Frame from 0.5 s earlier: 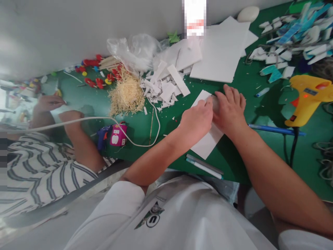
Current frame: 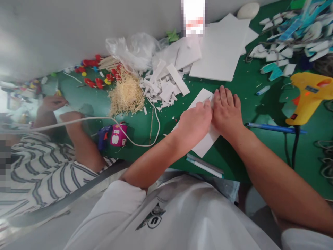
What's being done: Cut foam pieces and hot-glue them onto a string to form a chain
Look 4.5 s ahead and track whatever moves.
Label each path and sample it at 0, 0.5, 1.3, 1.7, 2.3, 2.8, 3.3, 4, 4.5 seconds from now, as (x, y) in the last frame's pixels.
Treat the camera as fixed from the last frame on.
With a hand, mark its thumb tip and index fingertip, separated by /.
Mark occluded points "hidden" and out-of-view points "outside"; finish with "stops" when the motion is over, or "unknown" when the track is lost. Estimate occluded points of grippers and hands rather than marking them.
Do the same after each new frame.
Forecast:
yellow utility knife: (207, 103) (198, 113) (169, 120) (169, 113) (166, 112) (166, 112) (166, 112) (166, 112) (168, 115)
white foam sheet: (208, 132) (208, 132) (199, 126) (203, 134) (203, 130) (198, 130) (208, 101) (234, 70) (224, 39)
narrow white foam strip: hidden hidden hidden (189, 122) (197, 110) (191, 109) (174, 141) (204, 120) (202, 129)
left hand: (198, 116)/(206, 99) (189, 127)/(199, 109) (165, 129)/(170, 113) (178, 125)/(178, 114) (193, 119)/(189, 107) (192, 113)/(189, 116) (184, 115)/(183, 112) (197, 126)/(201, 118) (180, 103)/(187, 107)
right hand: (211, 106)/(214, 91) (207, 107)/(213, 90) (207, 110)/(210, 97) (206, 111)/(207, 102) (209, 103)/(211, 96) (213, 98)/(216, 95) (243, 83)/(249, 77) (273, 74)/(273, 75) (245, 83)/(252, 72)

